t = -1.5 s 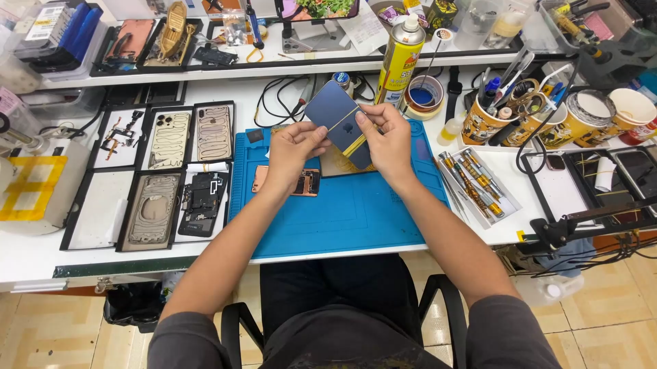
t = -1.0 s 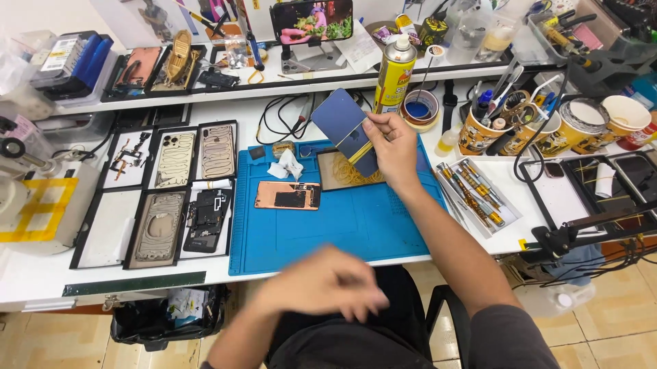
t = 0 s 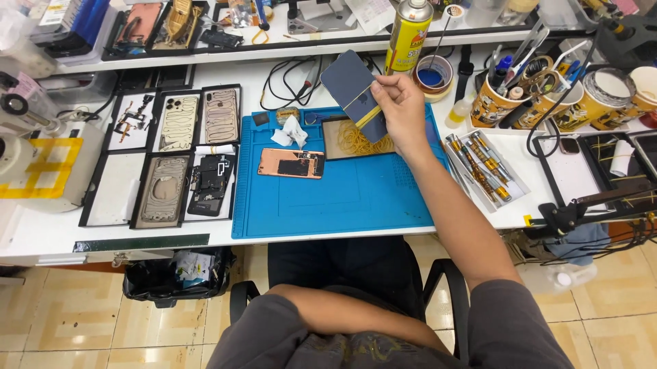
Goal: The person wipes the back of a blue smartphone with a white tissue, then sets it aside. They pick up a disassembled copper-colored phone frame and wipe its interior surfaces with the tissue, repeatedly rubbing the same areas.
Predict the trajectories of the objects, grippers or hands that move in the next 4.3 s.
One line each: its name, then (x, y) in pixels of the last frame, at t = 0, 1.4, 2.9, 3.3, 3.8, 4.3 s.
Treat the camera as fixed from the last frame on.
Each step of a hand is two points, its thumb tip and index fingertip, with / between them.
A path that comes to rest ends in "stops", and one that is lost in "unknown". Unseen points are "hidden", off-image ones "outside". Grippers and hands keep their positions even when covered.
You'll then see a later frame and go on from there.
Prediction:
blue smartphone housing with yellow rubber bands: (357, 95) (359, 118) (352, 127) (337, 111) stops
right hand: (372, 81)/(374, 76) (370, 88)/(359, 83) (355, 96)/(346, 103) (364, 94)/(353, 85) (393, 96)/(362, 92) (385, 103)/(352, 97)

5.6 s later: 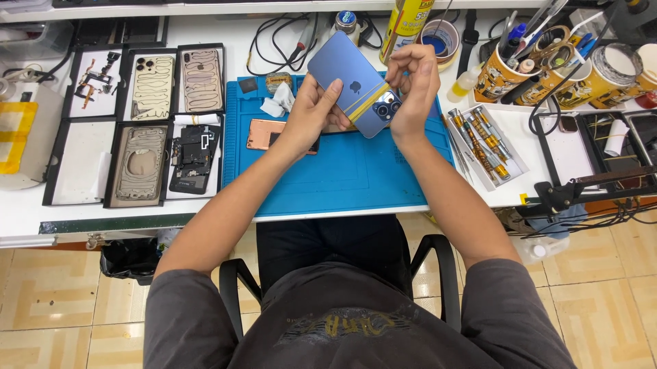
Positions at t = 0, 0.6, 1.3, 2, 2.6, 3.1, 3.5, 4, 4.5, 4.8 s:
blue smartphone housing with yellow rubber bands: (353, 84) (351, 84) (360, 73) (374, 60) (380, 61) (376, 66) (374, 67) (353, 102) (343, 116) (345, 120)
left hand: (339, 84)/(339, 76) (336, 82)/(335, 67) (344, 86)/(342, 82) (344, 86)/(343, 86) (346, 112)/(345, 108) (344, 103)/(345, 100) (341, 97)/(346, 89) (325, 80)/(331, 69) (330, 73)/(331, 60) (323, 66)/(311, 39)
right hand: (427, 63)/(396, 59) (408, 59)/(390, 57) (367, 62)/(359, 54) (383, 52)/(379, 45) (395, 46)/(386, 45) (388, 50)/(380, 42) (388, 49)/(378, 49) (355, 80)/(348, 46) (341, 96)/(332, 91) (340, 100)/(335, 100)

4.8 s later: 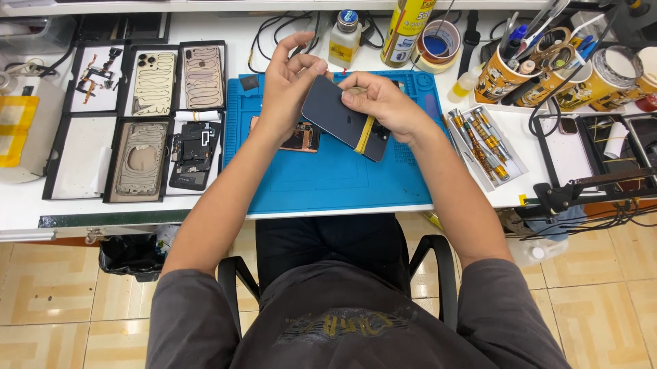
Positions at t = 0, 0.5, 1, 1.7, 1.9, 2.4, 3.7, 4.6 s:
blue smartphone housing with yellow rubber bands: (346, 117) (349, 108) (374, 104) (365, 122) (359, 90) (353, 69) stops
left hand: (324, 63)/(313, 36) (326, 67)/(313, 35) (321, 60)/(322, 113) (346, 92)/(344, 89) (336, 71)/(331, 50) (317, 59)/(305, 41) (346, 84)/(346, 92) (345, 86)/(350, 91)
right hand: (341, 96)/(336, 97) (351, 84)/(354, 83) (377, 85)/(366, 89) (354, 98)/(349, 94) (364, 68)/(363, 56) (368, 63)/(368, 34) (380, 52)/(382, 51) (409, 53)/(393, 52)

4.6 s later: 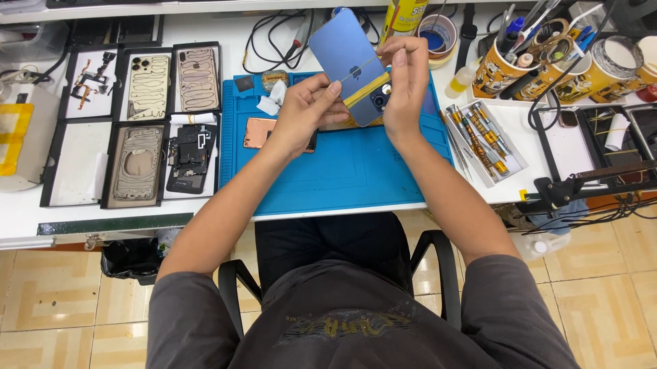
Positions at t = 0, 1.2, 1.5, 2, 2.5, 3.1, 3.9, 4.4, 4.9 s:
blue smartphone housing with yellow rubber bands: (351, 68) (353, 64) (351, 75) (359, 77) (368, 70) (352, 79) (317, 65) (310, 71) (235, 58)
left hand: (340, 86)/(345, 91) (340, 84)/(345, 88) (334, 78)/(343, 68) (337, 81)/(337, 78) (348, 95)/(347, 91) (345, 92)/(345, 74) (321, 73)/(311, 37) (313, 67)/(286, 31) (257, 75)/(213, 47)
right hand: (403, 51)/(387, 50) (398, 50)/(396, 52) (358, 58)/(349, 43) (362, 57)/(355, 41) (375, 51)/(369, 33) (371, 53)/(359, 52) (339, 74)/(332, 50) (327, 90)/(317, 64) (299, 158)/(285, 105)

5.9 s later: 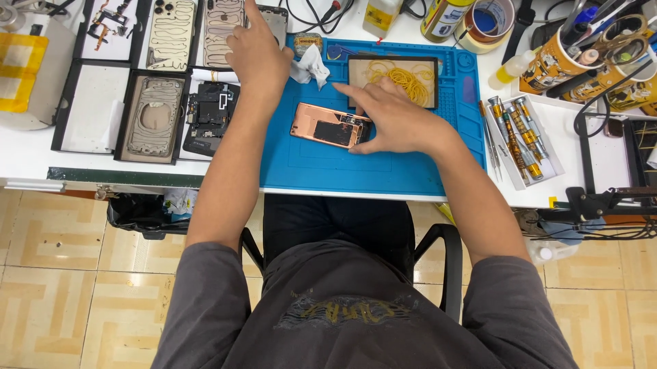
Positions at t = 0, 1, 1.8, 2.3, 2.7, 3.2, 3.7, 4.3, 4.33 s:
white tissue: (309, 68) (337, 58) (373, 56) (360, 58) (369, 69) (368, 71) (369, 65) stops
left hand: (286, 51)/(248, 2) (334, 56)/(332, 51) (378, 55)/(373, 45) (360, 39)/(367, 34) (377, 45)/(377, 58) (376, 40)/(380, 48) (370, 32)/(362, 59) (373, 38)/(378, 41) (372, 36)/(378, 41)
right hand: (352, 152)/(335, 86) (372, 71)/(369, 41) (378, 63)/(377, 58) (375, 65)/(376, 64) (371, 75)/(365, 69) (376, 71)/(367, 71) (375, 79)/(370, 67) (392, 50)/(376, 63) (391, 51)/(375, 63)

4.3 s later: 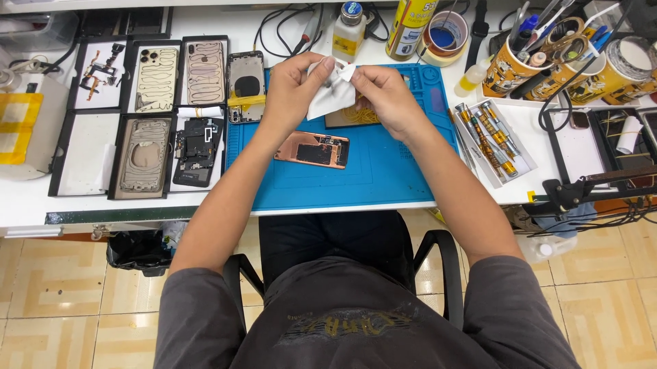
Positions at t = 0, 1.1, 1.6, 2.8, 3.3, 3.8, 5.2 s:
white tissue: (333, 88) (328, 81) (347, 66) (400, 51) (390, 50) (380, 49) hidden
left hand: (331, 63)/(338, 66) (319, 52)/(326, 70) (337, 72)/(334, 92) unknown
right hand: (351, 74)/(340, 85) (343, 85)/(335, 80) (352, 73)/(343, 70) (387, 45)/(379, 43) (384, 59)/(373, 71) (384, 57)/(376, 72) unknown

